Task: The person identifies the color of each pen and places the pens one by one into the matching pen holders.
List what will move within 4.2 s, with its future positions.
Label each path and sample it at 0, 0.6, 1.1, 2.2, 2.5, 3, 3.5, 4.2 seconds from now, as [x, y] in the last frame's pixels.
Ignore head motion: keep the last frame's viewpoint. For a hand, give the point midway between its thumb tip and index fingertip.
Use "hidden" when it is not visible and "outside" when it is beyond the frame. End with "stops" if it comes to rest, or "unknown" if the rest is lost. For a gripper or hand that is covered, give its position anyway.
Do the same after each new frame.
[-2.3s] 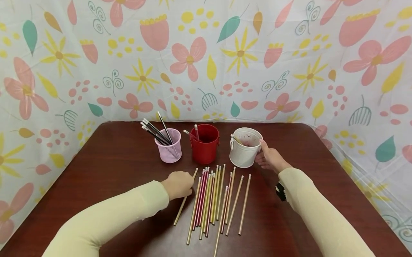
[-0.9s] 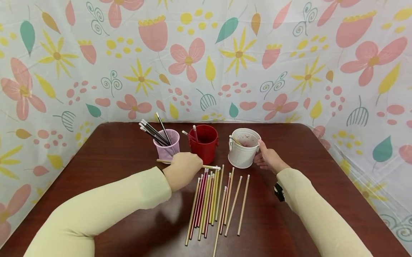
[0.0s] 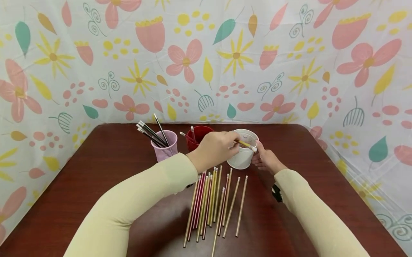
gold pencil: [237, 141] [235, 133] [232, 140] [234, 143] stops
gold pencil: [191, 213] [191, 213] [191, 213] [191, 213] [191, 213] [191, 213] [191, 213] [181, 197]
left hand: [244, 142] [241, 132] [240, 145] [237, 145] [238, 145] [225, 164] [203, 183] [201, 172]

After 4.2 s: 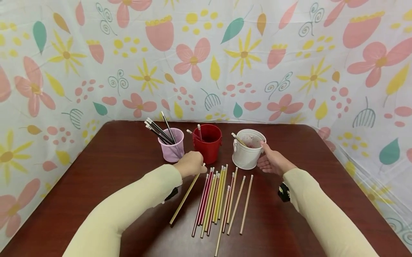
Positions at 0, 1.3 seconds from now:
gold pencil: [187, 193] [214, 111]
left hand: [207, 170] [206, 101]

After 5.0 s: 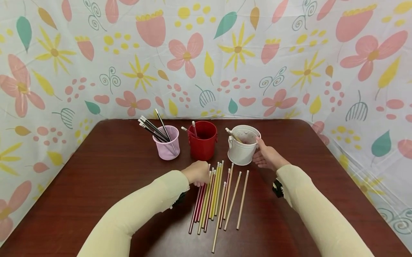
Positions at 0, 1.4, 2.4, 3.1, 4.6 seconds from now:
gold pencil: [205, 203] [209, 202] [195, 158] [205, 121] [234, 137]
left hand: [213, 182] [220, 185] [202, 143] [201, 116] [238, 134]

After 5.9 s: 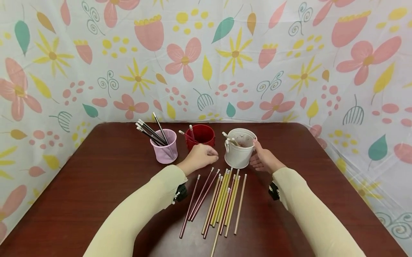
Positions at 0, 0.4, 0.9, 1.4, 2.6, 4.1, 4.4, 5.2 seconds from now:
gold pencil: [211, 203] [211, 203] [210, 203] [207, 195] [214, 143] [231, 139] stops
left hand: [224, 158] [216, 195] [219, 197] [217, 190] [221, 143] [237, 140] stops

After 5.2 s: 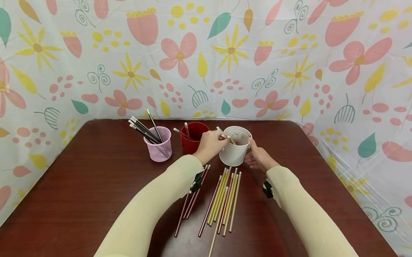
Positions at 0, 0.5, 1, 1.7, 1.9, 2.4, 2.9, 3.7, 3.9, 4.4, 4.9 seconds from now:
dark red pencil: [185, 206] [185, 206] [185, 206] [183, 204] [178, 203] [181, 179] [187, 143] [193, 125] [196, 131] [190, 133] [189, 135]
left hand: [234, 139] [220, 158] [196, 181] [195, 190] [195, 191] [193, 169] [194, 138] [201, 124] [203, 129] [198, 135] [199, 139]

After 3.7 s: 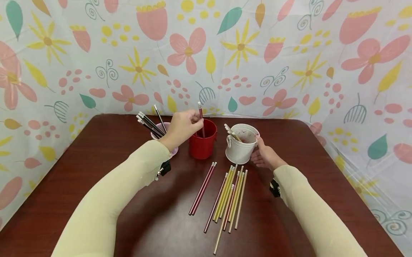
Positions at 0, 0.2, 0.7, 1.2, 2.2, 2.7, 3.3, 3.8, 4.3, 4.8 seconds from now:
dark red pencil: [202, 122] [204, 128] [197, 130] [196, 132] [195, 133] [195, 133] [195, 133] hidden hidden hidden
dark red pencil: [202, 188] [202, 188] [202, 188] [202, 188] [202, 188] [203, 189] [207, 177] [207, 139] [197, 116] [195, 120]
left hand: [209, 121] [211, 126] [205, 132] [205, 137] [209, 163] [213, 183] [218, 175] [214, 138] [204, 116] [202, 122]

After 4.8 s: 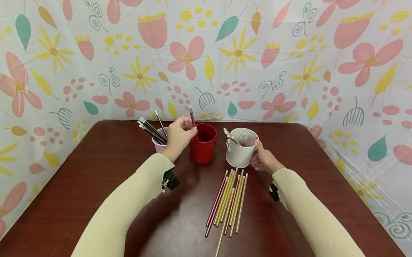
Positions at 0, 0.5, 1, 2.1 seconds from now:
dark red pencil: [194, 124] [194, 127] [195, 131] [195, 134]
left hand: [201, 126] [201, 129] [202, 134] [200, 137]

